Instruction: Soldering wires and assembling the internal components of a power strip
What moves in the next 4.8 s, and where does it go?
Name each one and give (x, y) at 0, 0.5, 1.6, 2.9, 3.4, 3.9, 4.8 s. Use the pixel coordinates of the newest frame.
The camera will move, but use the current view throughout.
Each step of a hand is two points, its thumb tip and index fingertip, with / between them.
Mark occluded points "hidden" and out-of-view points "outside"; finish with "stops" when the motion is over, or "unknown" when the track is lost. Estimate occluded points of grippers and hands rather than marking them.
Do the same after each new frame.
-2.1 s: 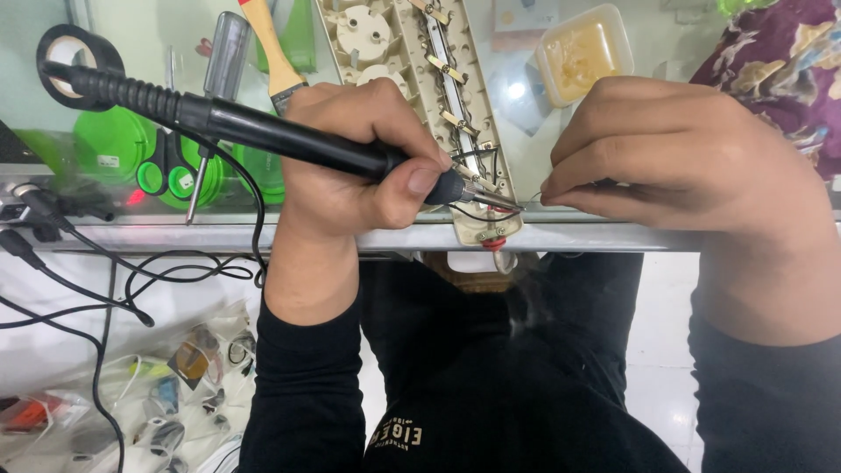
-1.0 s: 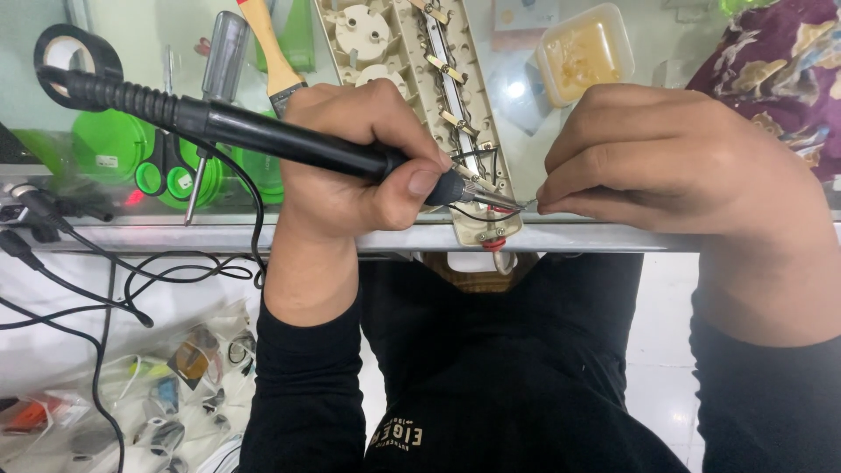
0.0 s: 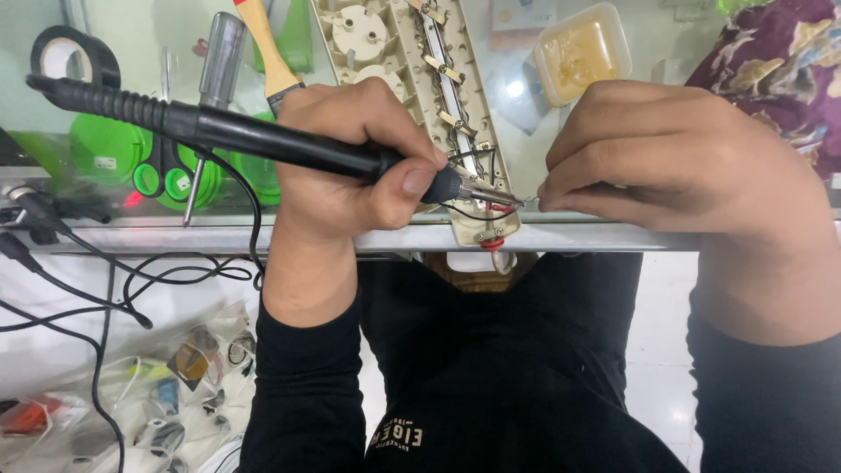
right hand: (555, 198)/(549, 195) (556, 199)/(552, 193) (566, 196)/(558, 192) (584, 185)/(565, 200) (567, 207)/(563, 210) (562, 209)/(562, 202) (553, 201)/(564, 193)

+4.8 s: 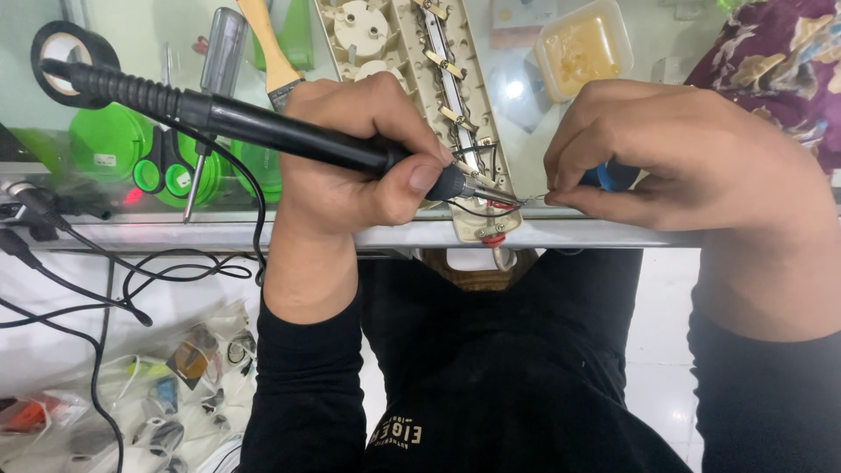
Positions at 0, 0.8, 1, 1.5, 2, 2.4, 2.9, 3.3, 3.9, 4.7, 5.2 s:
black soldering iron: (294, 138) (289, 135) (292, 138) (290, 137) (282, 135) (259, 132) (238, 254) (259, 276) (301, 251) (319, 240) (314, 235)
blue spool of solder wire: (615, 171) (672, 134) (652, 192) (642, 184) (647, 171) stops
left hand: (437, 160)/(437, 157) (429, 158)/(431, 152) (431, 159)/(432, 153) (432, 158)/(430, 154) (425, 163)/(428, 156) (388, 146)/(395, 143) (233, 245)/(264, 223) (252, 270)/(276, 243) (310, 244)/(322, 219) (334, 238)/(335, 216) (329, 229)/(331, 210)
right hand: (555, 196)/(566, 188) (613, 149)/(623, 140) (613, 188)/(626, 181) (597, 174)/(614, 172) (536, 295)/(515, 266) (555, 226)/(558, 226) (506, 238)/(519, 224) (481, 204)/(496, 202) (485, 174)/(480, 180) (478, 179)/(474, 182) (477, 180)/(473, 183)

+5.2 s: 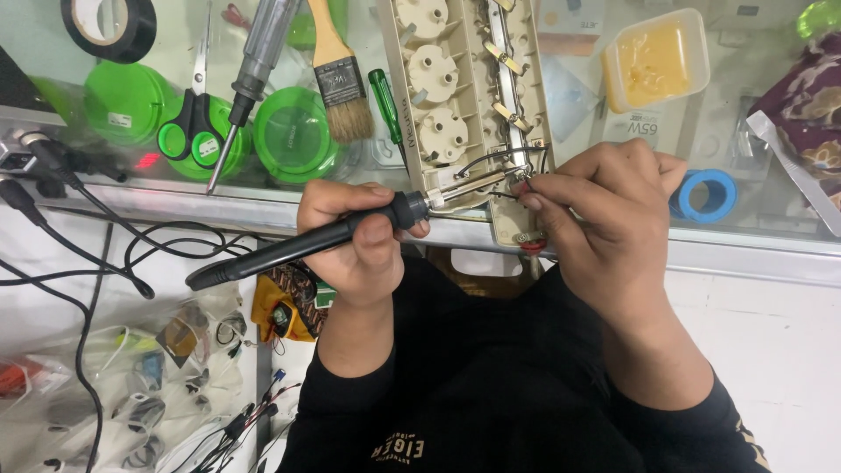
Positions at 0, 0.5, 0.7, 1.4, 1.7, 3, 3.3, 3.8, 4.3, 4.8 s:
black soldering iron: (357, 226) (356, 224) (358, 225) (353, 226) (356, 225) (357, 227) (355, 225) (344, 231) (354, 245) (356, 240)
left hand: (378, 222)/(375, 201) (379, 220)/(375, 197) (380, 221)/(377, 199) (368, 225)/(369, 201) (375, 221)/(375, 198) (379, 221)/(376, 199) (373, 220)/(371, 199) (357, 226)/(362, 203) (372, 240)/(372, 217) (376, 240)/(377, 217)
right hand: (527, 187)/(523, 189) (531, 187)/(524, 192) (531, 186)/(522, 191) (529, 184)/(523, 183) (526, 185)/(522, 184) (525, 184)/(521, 183) (524, 184)/(523, 182) (530, 181)/(540, 177) (536, 186)/(536, 196) (530, 191)/(528, 192)

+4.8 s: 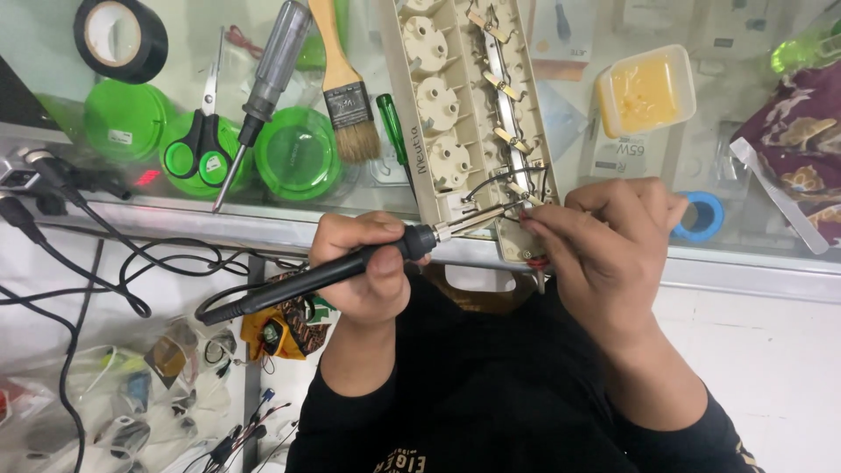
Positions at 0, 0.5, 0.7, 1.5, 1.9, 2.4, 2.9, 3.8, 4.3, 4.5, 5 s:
black soldering iron: (367, 259) (367, 262) (366, 254) (367, 257) (366, 256) (354, 255) (394, 341) (348, 362) (366, 339) (379, 347) (398, 358)
left hand: (388, 259)/(385, 236) (391, 253)/(388, 236) (389, 250)/(386, 232) (390, 253)/(389, 234) (389, 251)/(388, 233) (374, 250)/(374, 230) (440, 307)/(430, 286) (387, 345)/(377, 308) (414, 330)/(395, 284) (430, 339)/(404, 294) (449, 351)/(432, 303)
right hand: (533, 211)/(531, 212) (531, 211)/(530, 212) (532, 209)/(530, 212) (534, 208)/(533, 213) (534, 210)/(533, 213) (536, 212)/(535, 216) (545, 228)/(542, 226) (526, 230)/(539, 235) (534, 228)/(547, 230) (520, 237)/(534, 233) (512, 240)/(527, 240)

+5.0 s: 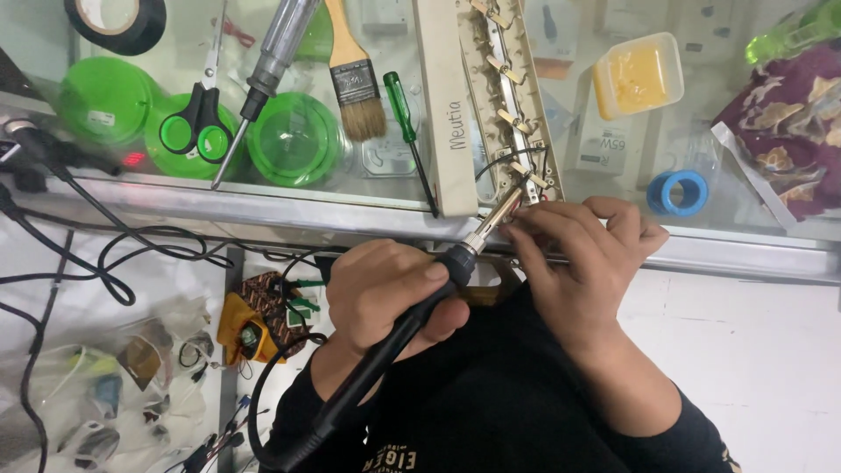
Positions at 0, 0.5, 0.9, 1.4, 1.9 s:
black soldering iron: (410, 321) (449, 308) (480, 291) (489, 287) (485, 285)
left hand: (461, 312)/(442, 268) (500, 260)/(481, 246) (528, 235)/(507, 229) (536, 226)/(513, 228) (534, 227)/(511, 221)

